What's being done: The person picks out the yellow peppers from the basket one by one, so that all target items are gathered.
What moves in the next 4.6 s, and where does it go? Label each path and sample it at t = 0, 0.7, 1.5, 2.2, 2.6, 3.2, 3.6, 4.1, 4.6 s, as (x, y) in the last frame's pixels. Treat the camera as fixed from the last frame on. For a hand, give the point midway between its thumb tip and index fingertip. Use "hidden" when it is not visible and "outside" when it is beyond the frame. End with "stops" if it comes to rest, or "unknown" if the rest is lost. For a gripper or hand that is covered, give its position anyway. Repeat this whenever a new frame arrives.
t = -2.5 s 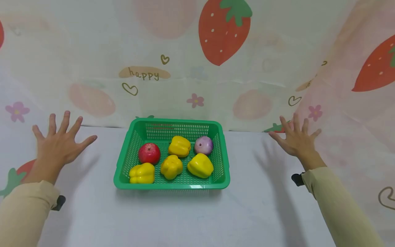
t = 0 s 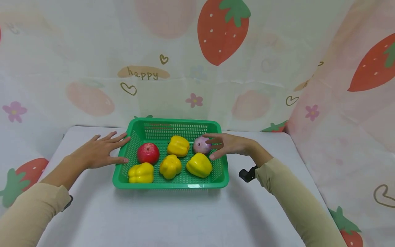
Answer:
yellow bell pepper: (199, 165) (199, 165) (199, 165) (198, 166) (198, 161) (216, 130) (236, 130) (246, 140) (246, 145)
right hand: (203, 145) (192, 150) (191, 155) (189, 159) (190, 154) (211, 123) (230, 122) (239, 133) (242, 138)

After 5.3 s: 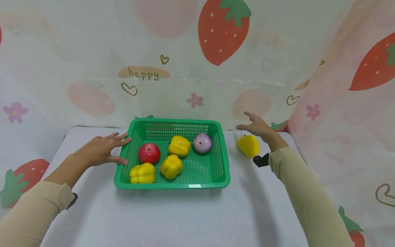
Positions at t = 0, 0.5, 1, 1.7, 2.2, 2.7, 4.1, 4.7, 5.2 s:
yellow bell pepper: (179, 146) (179, 146) (179, 146) (179, 146) (179, 146) (178, 147) (231, 115) (266, 127) (269, 141)
right hand: (235, 120) (212, 115) (192, 124) (181, 136) (180, 142) (180, 143) (229, 115) (261, 127) (265, 138)

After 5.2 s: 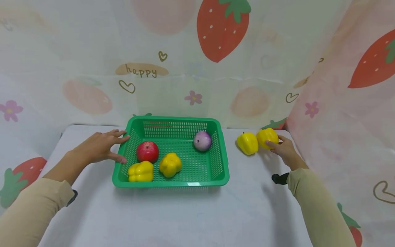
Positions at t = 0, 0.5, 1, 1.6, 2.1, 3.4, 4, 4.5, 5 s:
right hand: (264, 136) (266, 141) (265, 139) (247, 118) (215, 119) (167, 151) (166, 158) (164, 159) (171, 153)

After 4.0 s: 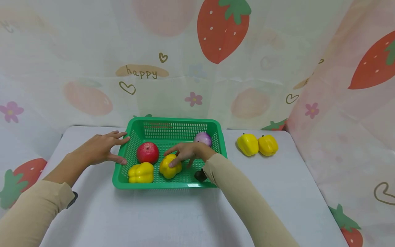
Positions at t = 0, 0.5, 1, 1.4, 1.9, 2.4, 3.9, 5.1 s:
yellow bell pepper: (170, 166) (170, 167) (177, 162) (188, 147) (215, 134) (247, 135) (273, 163) (274, 166)
right hand: (166, 159) (165, 160) (171, 154) (183, 139) (210, 126) (241, 127) (267, 153) (266, 135)

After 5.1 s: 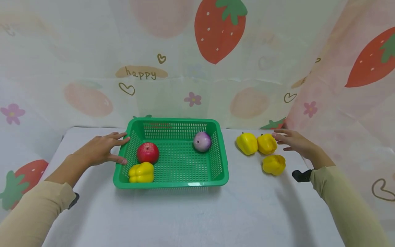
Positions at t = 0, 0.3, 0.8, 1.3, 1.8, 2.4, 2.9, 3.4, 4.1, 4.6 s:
yellow bell pepper: (141, 173) (141, 173) (141, 173) (141, 173) (141, 173) (141, 173) (144, 173) (152, 173) (158, 172) (161, 168)
right hand: (265, 133) (245, 116) (199, 120) (169, 142) (151, 156) (140, 163) (142, 168) (151, 168) (154, 168) (159, 162)

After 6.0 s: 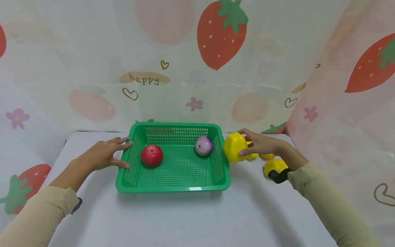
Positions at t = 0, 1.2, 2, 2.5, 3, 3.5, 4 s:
yellow bell pepper: (235, 148) (249, 167) (230, 159) (230, 161) (230, 161) (243, 164) (248, 167)
right hand: (231, 144) (245, 161) (239, 158) (229, 156) (227, 156) (242, 158) (245, 159)

